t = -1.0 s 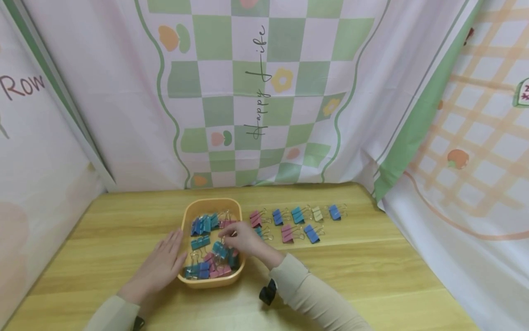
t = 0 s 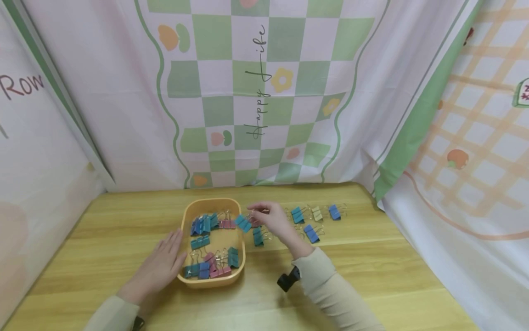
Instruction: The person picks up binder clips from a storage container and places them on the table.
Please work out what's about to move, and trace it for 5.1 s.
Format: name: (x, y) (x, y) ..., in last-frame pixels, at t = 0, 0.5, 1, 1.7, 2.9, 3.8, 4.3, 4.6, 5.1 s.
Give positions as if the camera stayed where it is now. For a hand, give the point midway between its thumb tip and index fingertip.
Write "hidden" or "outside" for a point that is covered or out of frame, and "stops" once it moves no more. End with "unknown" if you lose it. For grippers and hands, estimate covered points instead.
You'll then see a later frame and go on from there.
teal binder clip: (242, 223) (273, 211) (303, 210) (329, 223) (331, 231) stops
right hand: (260, 211) (293, 199) (324, 200) (350, 213) (354, 218) (320, 190) (283, 195) (264, 205) (238, 232)

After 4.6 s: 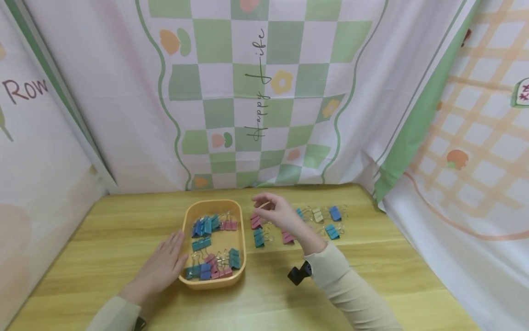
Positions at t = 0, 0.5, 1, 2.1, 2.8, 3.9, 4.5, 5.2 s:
teal binder clip: (235, 258) (235, 258) (235, 258) (229, 262) (229, 237) (273, 207) (307, 199) (338, 206)
right hand: (264, 206) (239, 233) (233, 244) (233, 250) (241, 228) (287, 196) (323, 189) (356, 196)

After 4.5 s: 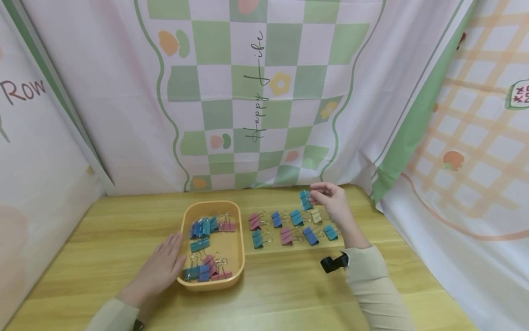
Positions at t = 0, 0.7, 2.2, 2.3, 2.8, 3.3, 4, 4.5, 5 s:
teal binder clip: (306, 200) (336, 206) (346, 229) stops
right hand: (322, 190) (354, 197) (368, 220) (369, 219) (364, 199) (326, 186) (276, 199) (253, 216) (230, 246)

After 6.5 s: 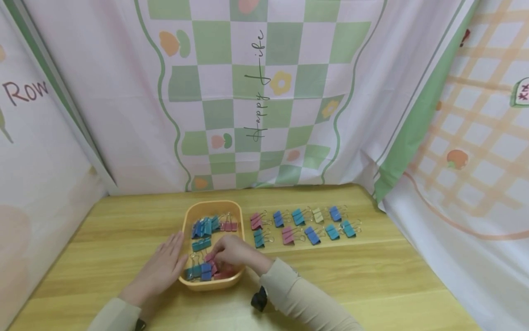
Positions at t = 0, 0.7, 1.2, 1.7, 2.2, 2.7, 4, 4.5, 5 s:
pink binder clip: (212, 263) (209, 249) (218, 236) (237, 234) (255, 243) (262, 253) (261, 259) stops
right hand: (223, 260) (229, 244) (238, 233) (257, 229) (274, 238) (280, 249) (278, 232) (262, 224) (243, 234)

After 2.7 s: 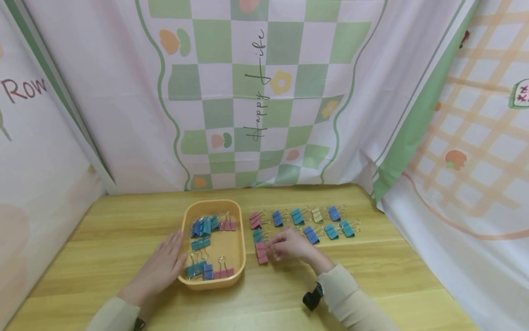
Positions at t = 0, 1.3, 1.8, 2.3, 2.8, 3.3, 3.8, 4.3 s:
right hand: (279, 249) (277, 231) (262, 224) (243, 233) (228, 249) (221, 262) (224, 262) (224, 268)

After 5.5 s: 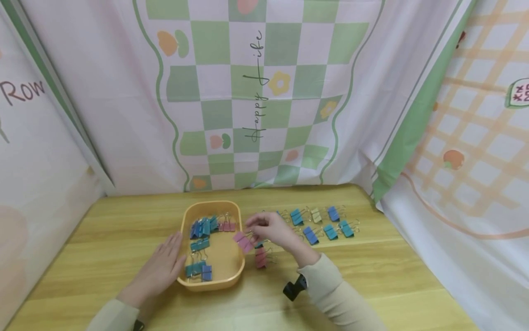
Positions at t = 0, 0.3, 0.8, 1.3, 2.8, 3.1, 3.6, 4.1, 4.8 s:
pink binder clip: (244, 242) (256, 240) (273, 242) (287, 254) stops
right hand: (258, 228) (269, 225) (288, 228) (301, 238) (277, 221) (255, 223) (224, 245) (210, 266) (209, 274)

